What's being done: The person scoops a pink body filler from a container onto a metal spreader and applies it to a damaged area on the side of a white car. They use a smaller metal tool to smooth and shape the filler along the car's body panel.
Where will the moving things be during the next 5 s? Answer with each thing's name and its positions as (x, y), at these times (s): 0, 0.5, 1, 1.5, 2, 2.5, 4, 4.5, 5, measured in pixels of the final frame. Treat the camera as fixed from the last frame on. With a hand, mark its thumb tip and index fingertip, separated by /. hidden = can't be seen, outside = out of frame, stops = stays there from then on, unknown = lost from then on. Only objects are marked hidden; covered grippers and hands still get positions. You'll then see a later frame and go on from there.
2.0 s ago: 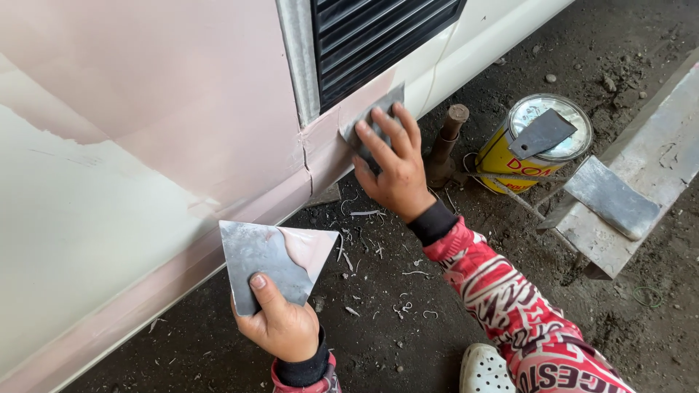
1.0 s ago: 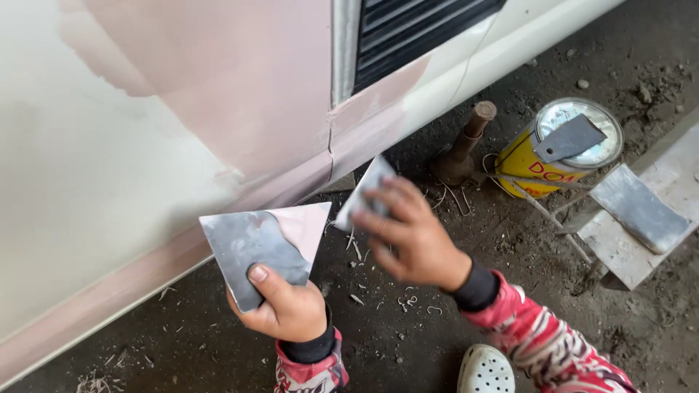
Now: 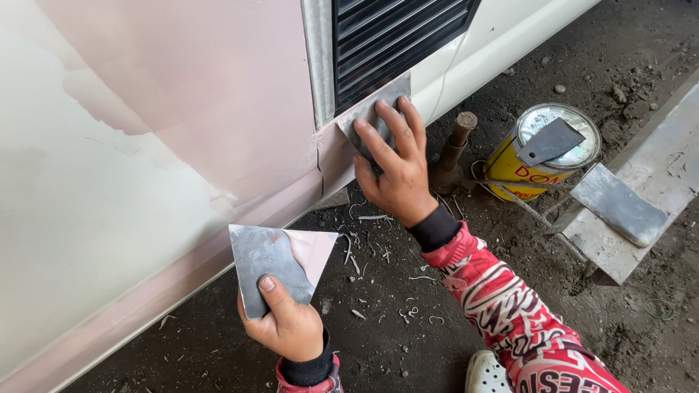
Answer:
large metal spreader: (277, 263) (277, 262) (282, 259) (315, 259) (326, 260) (398, 265) (458, 181) (404, 245) (410, 224)
small metal spreader: (376, 118) (364, 126) (362, 163) (376, 235) (383, 250) (393, 196) (350, 238) (370, 251) (345, 257)
left hand: (262, 276)/(256, 251) (263, 274)/(258, 250) (266, 273)/(265, 250) (286, 267)/(288, 235) (301, 271)/(302, 239) (367, 258)/(376, 243) (341, 256)/(311, 227) (348, 254)/(349, 237) (322, 257)/(327, 238)
right hand: (362, 157)/(358, 126) (351, 163)/(346, 133) (362, 196)/(351, 165) (404, 271)/(370, 251) (418, 265)/(389, 244) (434, 192)/(405, 173) (495, 188)/(454, 161) (436, 276)/(409, 247) (432, 264)/(404, 235)

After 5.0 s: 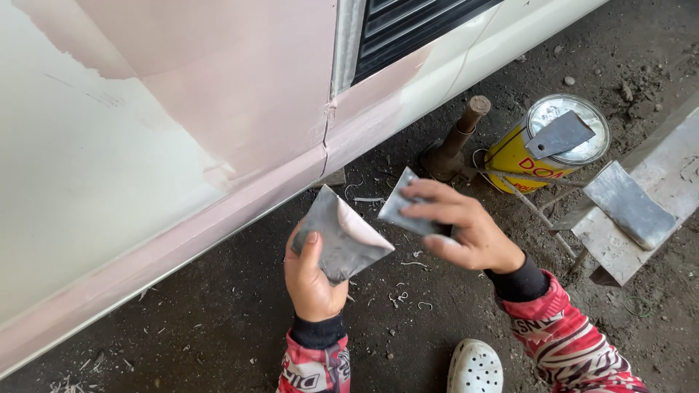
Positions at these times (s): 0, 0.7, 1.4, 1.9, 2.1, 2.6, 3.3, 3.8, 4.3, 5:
large metal spreader: (411, 205) (407, 147) (394, 92) (392, 100) (396, 96) (393, 104) (369, 223) (363, 199) (377, 109) (374, 104)
small metal spreader: (339, 234) (303, 240) (313, 241) (310, 239) (306, 236) (306, 239) (324, 230) (312, 230) (287, 247) (290, 244)
left hand: (316, 232)/(321, 213) (281, 251)/(277, 228) (289, 248)/(289, 227) (288, 245)/(289, 222) (284, 244)/(284, 219) (285, 246)/(285, 220) (296, 236)/(299, 214) (295, 245)/(292, 225) (264, 263)/(256, 242) (269, 258)/(260, 240)
right hand: (429, 248)/(404, 216) (401, 191)/(407, 150) (371, 129)/(385, 95) (371, 135)/(383, 102) (374, 134)/(387, 100) (368, 136)/(380, 109) (388, 245)/(368, 207) (371, 251)/(351, 216) (357, 156)/(348, 128) (350, 147)/(344, 119)

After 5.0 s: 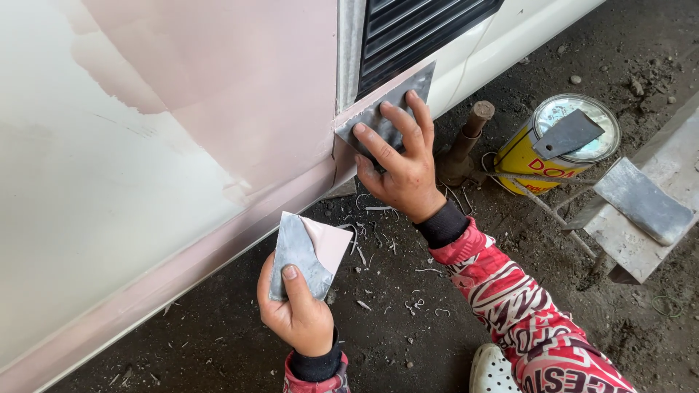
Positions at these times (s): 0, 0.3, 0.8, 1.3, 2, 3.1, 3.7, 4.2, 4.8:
large metal spreader: (388, 114) (384, 125) (382, 137) (371, 234) (390, 143) (406, 153) (396, 95) (387, 112) (379, 130)
small metal spreader: (308, 253) (307, 253) (309, 250) (328, 243) (293, 250) (282, 253) (296, 253) stops
left hand: (288, 268)/(278, 250) (288, 267)/(279, 248) (285, 266)/(279, 236) (305, 245)/(311, 225) (272, 267)/(260, 248) (263, 272)/(249, 252) (274, 266)/(263, 248) (275, 264)/(265, 247) (280, 261)/(270, 243)
right hand: (365, 156)/(359, 130) (363, 163)/(357, 139) (368, 174)/(357, 151) (399, 268)/(365, 236) (377, 195)/(363, 168) (399, 210)/(375, 187) (371, 141)/(362, 114) (363, 151)/(354, 129) (364, 169)/(352, 148)

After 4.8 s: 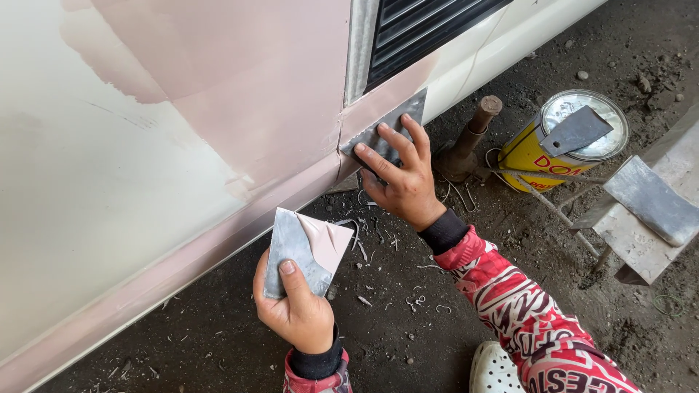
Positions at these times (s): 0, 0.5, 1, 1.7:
large metal spreader: (386, 132) (387, 158) (393, 138) (393, 227)
small metal spreader: (305, 251) (303, 248) (307, 249) (333, 246)
left hand: (285, 262)/(276, 244) (284, 260)/(274, 243) (288, 259)/(280, 241) (309, 250)/(312, 231)
right hand: (370, 171)/(358, 149) (377, 191)/(364, 169) (380, 177)/(378, 142) (406, 259)/(376, 230)

